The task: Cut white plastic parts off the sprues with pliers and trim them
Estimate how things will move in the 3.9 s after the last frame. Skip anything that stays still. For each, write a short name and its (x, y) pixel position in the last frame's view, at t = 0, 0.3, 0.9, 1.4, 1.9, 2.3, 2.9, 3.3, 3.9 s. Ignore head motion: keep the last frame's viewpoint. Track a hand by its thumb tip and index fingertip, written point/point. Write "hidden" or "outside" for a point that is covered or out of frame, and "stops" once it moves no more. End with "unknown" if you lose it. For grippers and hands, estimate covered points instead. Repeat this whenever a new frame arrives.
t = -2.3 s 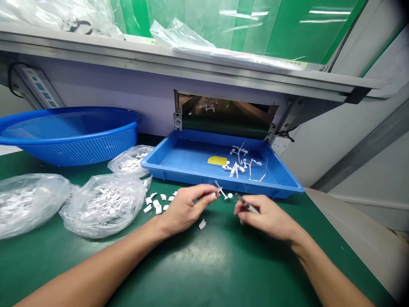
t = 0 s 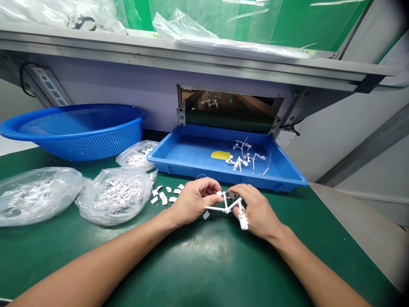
small metal cutting pliers: (233, 196) (232, 198) (253, 195) (233, 211) (238, 199) (233, 197) (234, 199) (234, 206) (232, 207)
white plastic sprue: (229, 207) (231, 208) (233, 241) (216, 221) (224, 191) (222, 176) (225, 180) (227, 184) (229, 192)
small round white plastic part: (219, 194) (220, 195) (209, 176) hidden hidden hidden hidden hidden hidden
left hand: (225, 199)/(220, 194) (226, 200)/(220, 196) (212, 175)/(207, 174) (128, 184)/(126, 185) (237, 208)/(231, 211) (221, 196)/(223, 190) (221, 200)/(227, 194) (223, 204)/(228, 200) (112, 177)/(112, 173)
right hand: (237, 206)/(228, 196) (234, 206)/(228, 201) (245, 209)/(237, 205) (231, 223)/(225, 224) (238, 203)/(232, 193) (240, 204)/(235, 197) (239, 205)/(236, 202) (241, 215)/(242, 218) (239, 211)/(229, 204)

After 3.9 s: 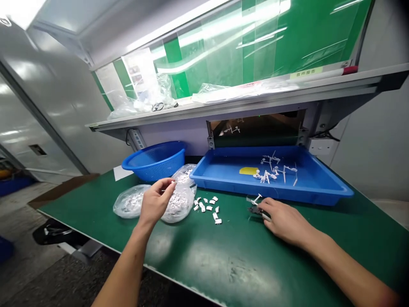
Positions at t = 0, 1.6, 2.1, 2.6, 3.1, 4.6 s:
small metal cutting pliers: (261, 213) (264, 200) (263, 208) (264, 209) (279, 199) (271, 192)
white plastic sprue: hidden (246, 176) (253, 188) (253, 189) (244, 192) (248, 188)
left hand: (176, 183)/(175, 182) (247, 195)/(247, 190) (247, 202)/(254, 198) (246, 202)/(253, 198) (247, 214)/(250, 214) (245, 191)/(245, 190)
right hand: (267, 217)/(258, 211) (267, 206)/(259, 198) (267, 211)/(257, 202) (269, 212)/(261, 206) (278, 208)/(275, 210) (275, 201)/(270, 200)

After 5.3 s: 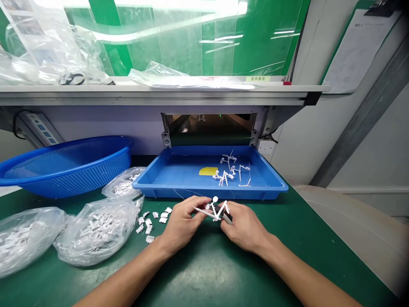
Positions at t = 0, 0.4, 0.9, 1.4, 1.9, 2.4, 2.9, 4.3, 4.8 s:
small metal cutting pliers: (225, 217) (224, 214) (222, 215) (225, 237) (224, 229) (226, 211) (220, 213) (225, 221) (275, 195)
white plastic sprue: (216, 213) (216, 214) (218, 225) (202, 258) (202, 258) (206, 206) (196, 194) (210, 227) hidden
small round white plastic part: (208, 206) (208, 206) (208, 208) (199, 198) hidden hidden hidden hidden hidden
left hand: (209, 211)/(213, 203) (210, 210)/(214, 205) (210, 212)/(212, 207) (202, 197)/(204, 194) (111, 221)/(112, 213) (204, 217)/(203, 223) (201, 207)/(201, 204) (208, 216)/(207, 215) (176, 198)/(177, 195)
right hand: (227, 221)/(220, 218) (228, 220)/(219, 214) (226, 220)/(224, 220) (230, 248)/(220, 246) (222, 242)/(214, 239) (224, 227)/(214, 217) (226, 221)/(218, 217) (217, 225)/(217, 227) unknown

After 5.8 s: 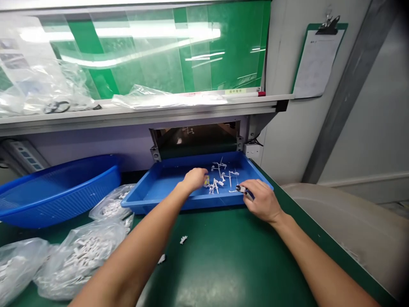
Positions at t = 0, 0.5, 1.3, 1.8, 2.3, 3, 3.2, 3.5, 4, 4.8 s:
small metal cutting pliers: (245, 191) (233, 198) (217, 220) (226, 216) (231, 204) (219, 215) (216, 218) (224, 232) (215, 225) (217, 210)
white plastic sprue: (213, 185) (205, 168) (198, 203) (197, 228) (204, 223) (208, 218) (206, 230) (201, 199) (213, 231) (215, 218)
left hand: (209, 177)/(207, 177) (207, 178)/(206, 178) (201, 215)/(199, 216) (207, 217)/(205, 218) (185, 204)/(183, 208) (214, 217)/(209, 220) (213, 216)/(209, 218) (189, 203)/(189, 205) (197, 220)/(196, 224) (202, 212)/(200, 212)
right hand: (248, 194)/(241, 187) (236, 202)/(227, 195) (221, 227)/(212, 224) (229, 222)/(227, 225) (216, 216)/(219, 214) (215, 220)/(211, 217) (216, 224)/(208, 219) (216, 237)/(206, 229) (218, 236)/(207, 228) (211, 227)/(208, 219)

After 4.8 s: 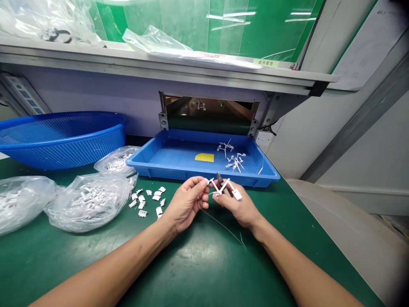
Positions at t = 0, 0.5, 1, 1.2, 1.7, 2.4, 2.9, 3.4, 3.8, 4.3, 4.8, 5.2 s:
small metal cutting pliers: (222, 183) (221, 189) (221, 191) (221, 192) (220, 193) (211, 231) (212, 203) (211, 214) (217, 199) (212, 210) stops
white plastic sprue: (221, 189) (217, 195) (216, 198) (217, 197) (224, 205) (198, 248) (196, 219) (201, 202) (198, 207) (199, 211) (198, 216) (198, 219)
left hand: (209, 182)/(205, 182) (210, 183)/(205, 186) (209, 184)/(207, 189) (210, 185)/(207, 190) (210, 188)/(206, 190) (96, 192)/(94, 193) (201, 231)/(194, 237) (202, 210)/(205, 207) (197, 203)/(200, 200) (193, 209)/(199, 203) (193, 213)/(200, 206) (193, 215)/(201, 206)
right hand: (214, 197)/(212, 189) (216, 199)/(211, 190) (222, 201)/(216, 192) (221, 201)/(215, 193) (222, 201)/(220, 201) (214, 249)/(199, 236) (206, 212)/(204, 210) (208, 218)/(200, 212) (219, 205)/(212, 199) (212, 216)/(207, 210) (212, 218)/(208, 215) (212, 219)/(209, 214)

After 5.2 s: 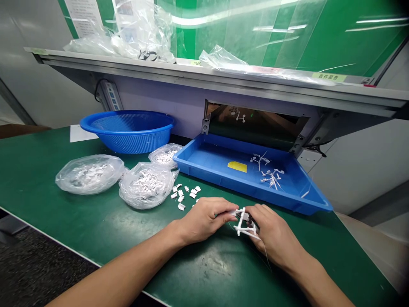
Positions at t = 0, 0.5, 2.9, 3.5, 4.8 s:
small metal cutting pliers: (251, 221) (246, 220) (285, 227) (261, 196) (237, 216)
white plastic sprue: (239, 115) (239, 115) (239, 115) (240, 188) (234, 199)
left hand: (237, 218)/(243, 212) (236, 218)/(241, 215) (242, 111)/(238, 110) (245, 202)/(243, 207) (226, 207)/(232, 204)
right hand: (249, 229)/(246, 222) (248, 228)/(250, 232) (287, 226)/(281, 217) (252, 201)/(245, 185) (241, 222)/(239, 221)

